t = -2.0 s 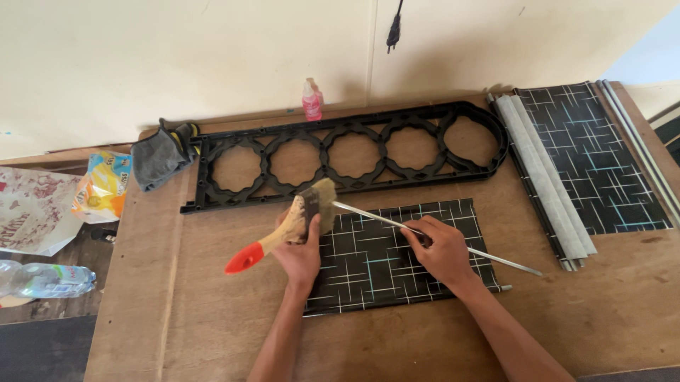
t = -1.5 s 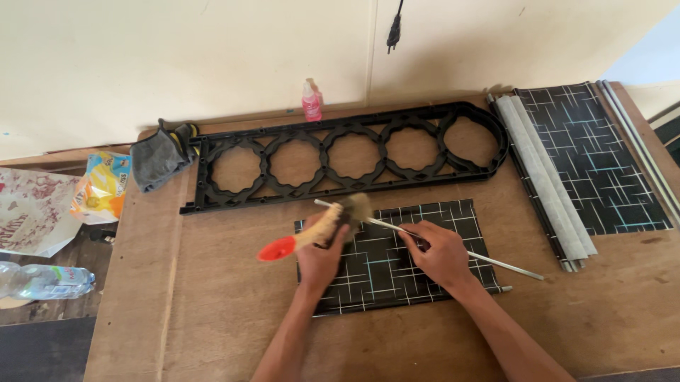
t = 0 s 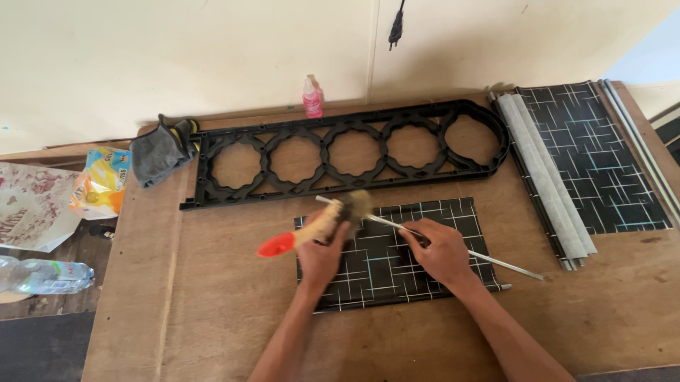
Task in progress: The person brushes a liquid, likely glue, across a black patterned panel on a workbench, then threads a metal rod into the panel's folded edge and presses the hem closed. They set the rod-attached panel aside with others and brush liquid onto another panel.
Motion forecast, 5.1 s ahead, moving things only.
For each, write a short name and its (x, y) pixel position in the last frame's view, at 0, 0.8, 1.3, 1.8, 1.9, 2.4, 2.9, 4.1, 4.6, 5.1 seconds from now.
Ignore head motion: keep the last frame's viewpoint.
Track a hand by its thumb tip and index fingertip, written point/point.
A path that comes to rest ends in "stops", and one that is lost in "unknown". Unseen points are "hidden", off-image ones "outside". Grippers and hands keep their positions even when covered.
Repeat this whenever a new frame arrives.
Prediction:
paintbrush with red-tipped wooden handle: (323, 224) (311, 221) (346, 232) (332, 233) (350, 237) (314, 230) (314, 224) (349, 237) (304, 226) (313, 224)
left hand: (346, 224)/(334, 209) (335, 218)/(319, 208) (368, 239)/(358, 223) (359, 236)/(348, 220) (370, 242)/(362, 225) (341, 225)/(327, 214) (338, 222)/(323, 210) (370, 242)/(360, 226) (335, 221)/(321, 210) (337, 221)/(323, 208)

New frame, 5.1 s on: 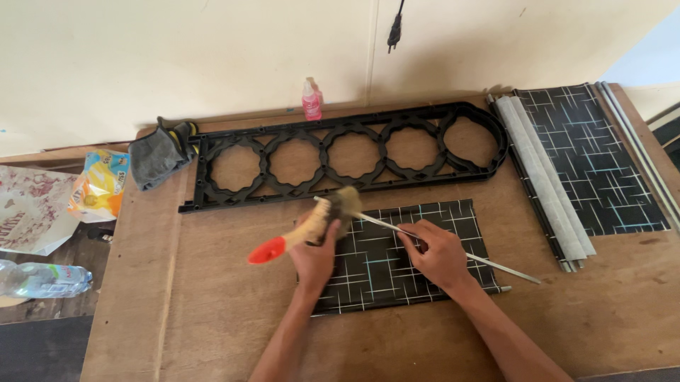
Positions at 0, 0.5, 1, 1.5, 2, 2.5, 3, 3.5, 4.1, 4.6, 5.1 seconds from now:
paintbrush with red-tipped wooden handle: (313, 225) (337, 231) (323, 229) (285, 222) (319, 227) (332, 230) (294, 221) (303, 224) (333, 238) (316, 227) (316, 226)
thin silver metal rod: (426, 239) (427, 239) (430, 236) (443, 234) (433, 242) (432, 247) (439, 214) (444, 215) (419, 217) stops
left hand: (337, 222)/(323, 210) (359, 232)/(348, 217) (350, 232)/(337, 216) (312, 215)/(294, 207) (342, 225)/(328, 213) (354, 231)/(344, 216) (322, 216)/(316, 213) (334, 221)/(327, 221) (361, 241)/(347, 225) (343, 226)/(330, 217) (342, 222)/(326, 212)
right hand: (400, 235)/(401, 228) (399, 236)/(400, 228) (401, 230)/(403, 223) (415, 226)/(416, 219) (407, 236)/(406, 231) (406, 238)/(404, 235) (441, 211)/(431, 226) (453, 200)/(445, 205) (425, 215)/(413, 213) (429, 215)/(414, 211) (431, 214)/(417, 211)

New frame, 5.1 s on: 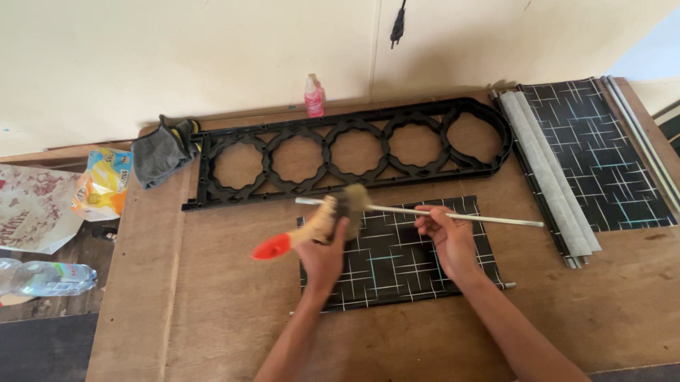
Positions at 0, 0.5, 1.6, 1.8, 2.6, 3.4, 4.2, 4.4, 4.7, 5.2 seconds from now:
paintbrush with red-tipped wooden handle: (320, 224) (338, 229) (349, 238) (329, 227) (303, 225) (327, 225) (316, 223) (307, 227) (339, 231) (351, 237)
thin silver metal rod: (420, 212) (414, 219) (416, 215) (428, 211) (444, 210) (420, 217) (427, 213) (431, 208) (422, 216) (417, 217)
left hand: (346, 220)/(330, 209) (363, 229)/(350, 216) (370, 236)/(359, 222) (351, 224)/(339, 211) (333, 220)/(322, 215) (356, 227)/(345, 218) (342, 219)/(325, 211) (334, 219)/(316, 210) (362, 228)/(340, 200) (371, 236)/(362, 218)
right hand: (435, 211)/(420, 209) (424, 215)/(411, 214) (435, 209)/(419, 213) (446, 203)/(433, 210) (447, 206)/(432, 205) (427, 215)/(413, 214) (441, 207)/(426, 209) (447, 204)/(432, 205) (438, 208)/(425, 212) (435, 210)/(421, 214)

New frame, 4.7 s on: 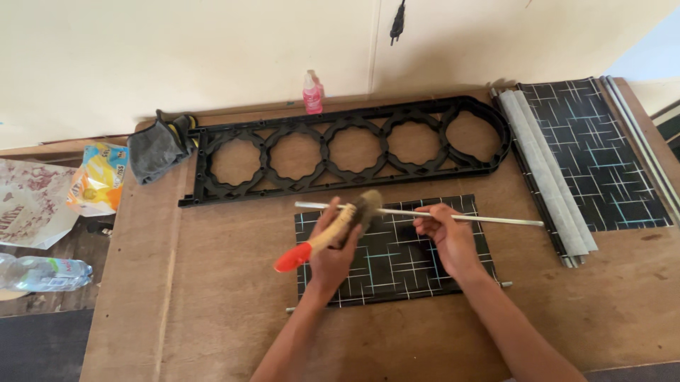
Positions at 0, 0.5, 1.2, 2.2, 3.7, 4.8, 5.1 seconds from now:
paintbrush with red-tipped wooden handle: (336, 229) (348, 235) (336, 231) (304, 221) (306, 228) (268, 176) (281, 167)
left hand: (359, 227)/(337, 199) (369, 235)/(359, 217) (359, 231)/(347, 212) (335, 217)/(322, 209) (329, 216)/(314, 205) (287, 175)/(284, 176) (299, 168)/(294, 165)

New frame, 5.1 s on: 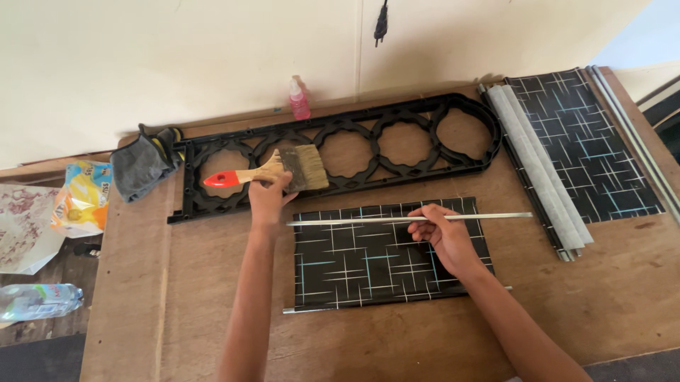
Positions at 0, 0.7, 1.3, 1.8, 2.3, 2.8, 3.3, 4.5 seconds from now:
thin silver metal rod: (410, 219) (397, 226) (392, 228) (364, 229) (291, 260) (219, 260) (209, 263) (217, 254)
black patterned fabric panel: (390, 253) (390, 253) (390, 253) (390, 253) (390, 253) (412, 254) (417, 258) (411, 250)
left hand: (289, 173)/(283, 169) (271, 181)/(276, 175) (300, 194)/(263, 189) (345, 240)/(348, 229) (345, 241)/(350, 227) (281, 238)/(287, 224) (272, 242)/(278, 232) (272, 239)/(276, 230)
right hand: (429, 207)/(413, 216) (411, 215)/(397, 222) (408, 216)/(393, 224) (412, 212)/(402, 218) (371, 221)/(362, 224) (385, 247)/(389, 206) (335, 241)/(336, 207) (318, 227)/(318, 219)

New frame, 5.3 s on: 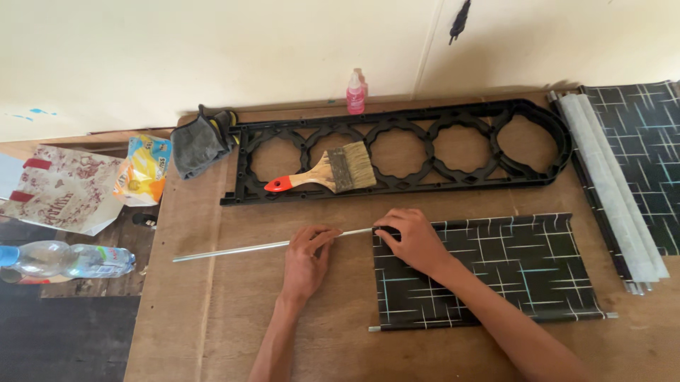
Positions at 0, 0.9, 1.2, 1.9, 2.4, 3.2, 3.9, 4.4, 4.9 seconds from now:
thin silver metal rod: (279, 244) (303, 243) (304, 242) (318, 242) (329, 243) (346, 243) (359, 242) (369, 240) (378, 241)
black patterned fabric panel: (481, 272) (488, 279) (490, 279) (491, 280) (493, 279) (492, 284) stops
left hand: (331, 241)/(338, 230) (361, 244)/(365, 232) (357, 244)/(360, 232) (357, 244)/(358, 234) (358, 244)/(356, 235) (365, 244)/(363, 235) stops

